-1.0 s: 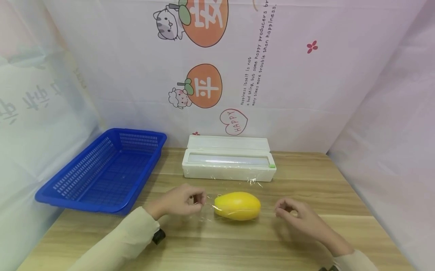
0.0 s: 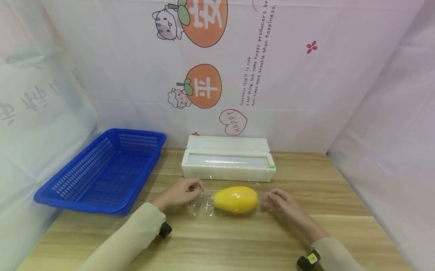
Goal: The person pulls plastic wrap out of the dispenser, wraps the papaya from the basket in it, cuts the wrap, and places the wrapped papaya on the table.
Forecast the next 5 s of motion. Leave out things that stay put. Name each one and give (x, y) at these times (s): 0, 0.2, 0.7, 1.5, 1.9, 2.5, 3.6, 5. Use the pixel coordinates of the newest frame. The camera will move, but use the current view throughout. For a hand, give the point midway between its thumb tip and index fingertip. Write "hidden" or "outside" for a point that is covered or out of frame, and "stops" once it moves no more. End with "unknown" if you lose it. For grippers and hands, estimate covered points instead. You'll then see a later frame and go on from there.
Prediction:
left hand: (206, 191) (208, 190) (219, 190) (230, 198) (231, 197) (229, 201) (229, 203) (226, 190)
right hand: (271, 196) (269, 196) (267, 196) (276, 184) (258, 198) (254, 199) (255, 202) (252, 192)

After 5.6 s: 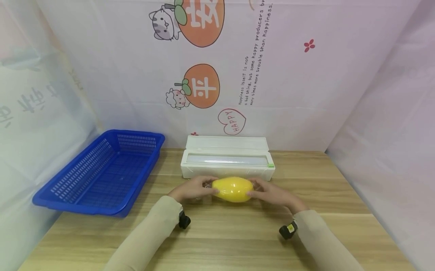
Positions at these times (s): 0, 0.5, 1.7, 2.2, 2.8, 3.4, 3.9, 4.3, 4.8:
yellow papaya: (232, 189) (233, 186) (232, 184) (233, 183) (235, 182) (235, 183) (235, 181) (234, 181) (228, 180)
clear plastic wrap sheet: (232, 187) (232, 186) (233, 184) (233, 182) (232, 182) (232, 182) (233, 182) (233, 182) (212, 184)
left hand: (224, 186) (228, 182) (233, 184) (234, 182) (230, 183) (227, 182) (228, 181) (226, 181) (236, 171)
right hand: (251, 188) (250, 186) (245, 187) (246, 184) (246, 184) (245, 182) (261, 168) (271, 159) (272, 161)

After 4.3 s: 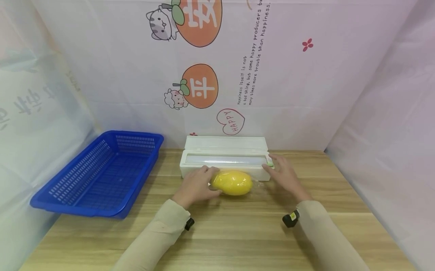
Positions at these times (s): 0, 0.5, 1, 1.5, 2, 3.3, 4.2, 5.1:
green slide cutter: (271, 166) (271, 166) (271, 166) (270, 166) (268, 166) hidden (254, 166) (243, 165)
left hand: (225, 181) (235, 171) (266, 162) (275, 165) (272, 165) (260, 165) (256, 166) (247, 165)

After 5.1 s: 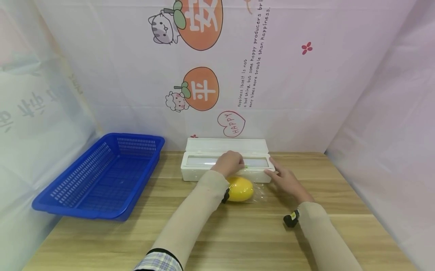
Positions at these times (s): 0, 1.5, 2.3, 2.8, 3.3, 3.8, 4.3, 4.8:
green slide cutter: (244, 166) (226, 167) (209, 166) (205, 166) (204, 166) (201, 166) (196, 165) (192, 165)
left hand: (248, 167) (230, 167) (214, 166) (209, 166) (208, 166) (204, 166) (199, 166) (194, 165)

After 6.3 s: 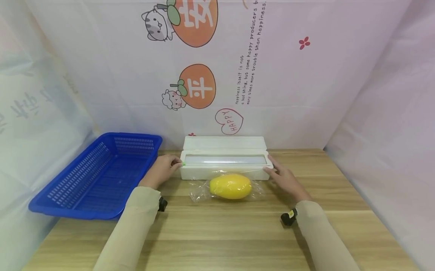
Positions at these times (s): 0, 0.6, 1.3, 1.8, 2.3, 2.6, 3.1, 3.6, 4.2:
yellow papaya: (231, 186) (231, 186) (231, 186) (231, 191) (231, 197) (231, 203) (231, 204) (231, 200) (232, 199)
clear plastic wrap sheet: (229, 186) (229, 186) (231, 185) (231, 189) (231, 196) (231, 203) (231, 204) (231, 200) (234, 199)
left hand: (186, 164) (194, 163) (223, 188) (224, 192) (223, 196) (221, 201) (218, 199) (217, 191) (232, 196)
right hand: (271, 161) (272, 160) (245, 187) (246, 190) (249, 194) (250, 199) (251, 198) (253, 196) (250, 184)

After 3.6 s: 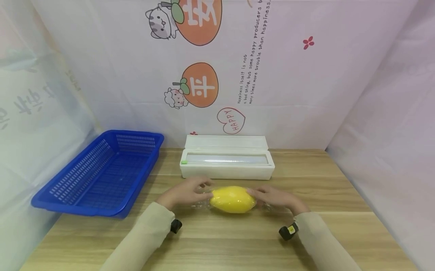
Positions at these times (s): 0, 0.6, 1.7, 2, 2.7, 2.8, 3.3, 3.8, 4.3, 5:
left hand: (218, 190) (234, 195) (226, 188) (222, 186) (232, 202) (232, 202) (230, 200) (229, 197) (233, 216) (235, 208)
right hand: (254, 196) (252, 184) (244, 187) (244, 188) (244, 191) (244, 189) (240, 188) (242, 191) (244, 191) (246, 198)

